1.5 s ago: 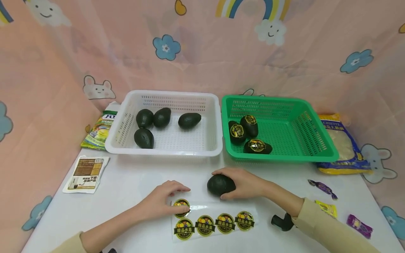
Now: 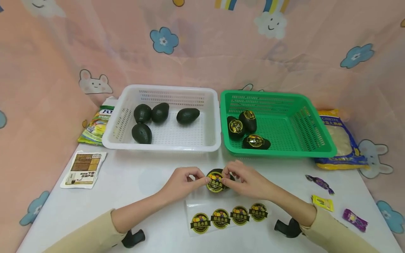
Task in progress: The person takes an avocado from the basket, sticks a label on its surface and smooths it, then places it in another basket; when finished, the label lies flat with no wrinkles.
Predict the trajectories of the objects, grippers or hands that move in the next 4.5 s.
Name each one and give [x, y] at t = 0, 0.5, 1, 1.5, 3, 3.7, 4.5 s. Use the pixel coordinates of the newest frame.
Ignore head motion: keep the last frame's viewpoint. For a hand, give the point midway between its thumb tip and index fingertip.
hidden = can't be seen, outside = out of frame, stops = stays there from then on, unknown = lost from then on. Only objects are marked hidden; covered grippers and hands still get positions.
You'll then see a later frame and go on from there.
dark green avocado: [219, 179] [220, 178] [220, 177] [223, 183] [266, 139] stops
left hand: [210, 183] [211, 182] [220, 182] [227, 185] [192, 153] stops
right hand: [225, 181] [229, 177] [224, 181] [248, 154] [213, 164] [184, 114] [181, 124]

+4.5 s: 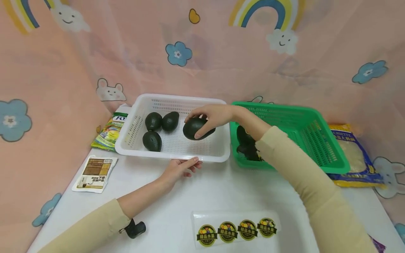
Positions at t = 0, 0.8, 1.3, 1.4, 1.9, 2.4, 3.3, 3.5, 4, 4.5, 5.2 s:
dark green avocado: [198, 129] [227, 191] [229, 186] [229, 186] [227, 185] [227, 185] [227, 185] [227, 185] [228, 185] [229, 184] [231, 187]
round black and gold label: [207, 235] [207, 235] [207, 235] [207, 235] [208, 223] [210, 206] [224, 195] [224, 193] [227, 186] stops
round black and gold label: [227, 232] [227, 232] [227, 232] [227, 232] [228, 223] [232, 215] [231, 223] stops
round black and gold label: [267, 228] [267, 228] [267, 228] [267, 228] [269, 226] [272, 236] [272, 228] stops
glossy label backing sheet: [235, 228] [235, 228] [235, 228] [235, 228] [237, 222] [238, 219] stops
left hand: [201, 161] [201, 162] [213, 224] [213, 230] [213, 214] [214, 192] [217, 202] [219, 191] [222, 187] [229, 187] [233, 189]
right hand: [192, 131] [222, 192] [225, 188] [225, 188] [223, 198] [218, 205] [230, 191] [229, 188] [238, 184] [233, 186] [258, 168]

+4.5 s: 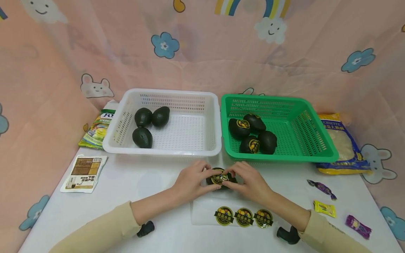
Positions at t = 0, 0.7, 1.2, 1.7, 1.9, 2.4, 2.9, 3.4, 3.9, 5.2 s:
dark green avocado: [220, 179] [222, 181] [245, 134] [243, 137] [238, 141] stops
dark green avocado: [161, 116] [161, 116] [161, 116] [161, 116] [161, 116] [161, 116] [161, 116] [161, 120] [163, 134] [226, 187]
round black and gold label: [220, 178] [220, 180] [244, 132] [236, 138] [233, 140] stops
left hand: [221, 181] [225, 183] [249, 139] [250, 138] [245, 162] [188, 157] [188, 158] [188, 159] [188, 159] [206, 188]
right hand: [225, 180] [249, 161] [251, 160] [251, 161] [252, 161] [222, 170] [164, 104] [161, 117] [160, 132] [224, 187]

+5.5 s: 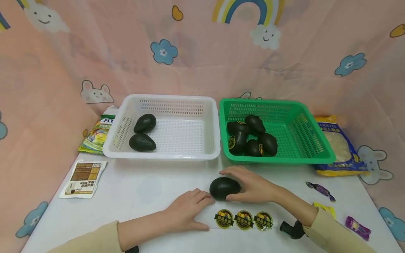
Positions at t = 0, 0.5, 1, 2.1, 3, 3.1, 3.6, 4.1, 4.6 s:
dark green avocado: [225, 188] [221, 178] [221, 178] [222, 174] [228, 182] [237, 184] [249, 138] [242, 125] [242, 125]
round black and gold label: [224, 219] [222, 208] [221, 200] [222, 177] [226, 183] [235, 185] hidden hidden hidden
round black and gold label: [244, 220] [244, 215] [236, 227] stops
round black and gold label: [263, 221] [266, 221] [256, 229] stops
glossy label backing sheet: [233, 216] [232, 211] [226, 220] stops
left hand: [214, 216] [209, 208] [210, 202] [215, 180] [233, 183] [241, 182] [255, 137] [195, 169] [177, 161]
right hand: [224, 187] [229, 205] [227, 196] [231, 180] [249, 162] [251, 162] [251, 163] [225, 176] [146, 123]

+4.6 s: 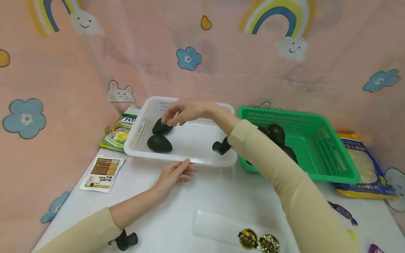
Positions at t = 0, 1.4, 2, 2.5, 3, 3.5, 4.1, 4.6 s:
dark green avocado: [159, 144] [167, 141] [233, 186] [241, 198] [242, 191] stops
round black and gold label: [248, 239] [248, 239] [248, 239] [248, 239] [248, 233] [235, 215] [235, 214] [235, 207]
round black and gold label: [270, 244] [270, 244] [270, 244] [270, 244] [269, 240] hidden hidden [253, 223]
glossy label backing sheet: [237, 231] [237, 231] [237, 231] [237, 231] [238, 229] [227, 216] [221, 215] [222, 220]
left hand: [192, 164] [193, 166] [193, 164] [217, 190] [229, 226] [217, 216] [216, 214] [225, 209]
right hand: [167, 125] [164, 139] [229, 184] [236, 195] [239, 191] [240, 214] [238, 210] [243, 203]

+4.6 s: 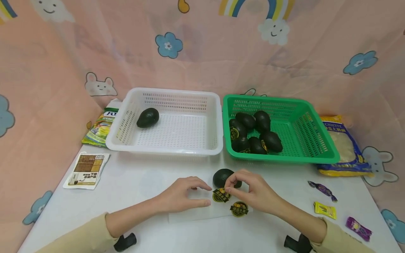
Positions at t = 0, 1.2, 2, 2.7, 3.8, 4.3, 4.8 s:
dark green avocado: [226, 179] [227, 178] [239, 185] [255, 130] hidden [255, 133] [255, 133]
dark green avocado: [148, 117] [148, 117] [148, 117] [148, 117] [148, 117] [147, 119] [145, 137]
round black and gold label: [221, 195] [226, 178] [237, 184] [262, 131] hidden [258, 134] [258, 134]
left hand: [211, 198] [224, 180] [243, 184] [255, 130] [190, 158] stops
right hand: [228, 192] [235, 179] [258, 158] [258, 160] [167, 115] [152, 114] [145, 135]

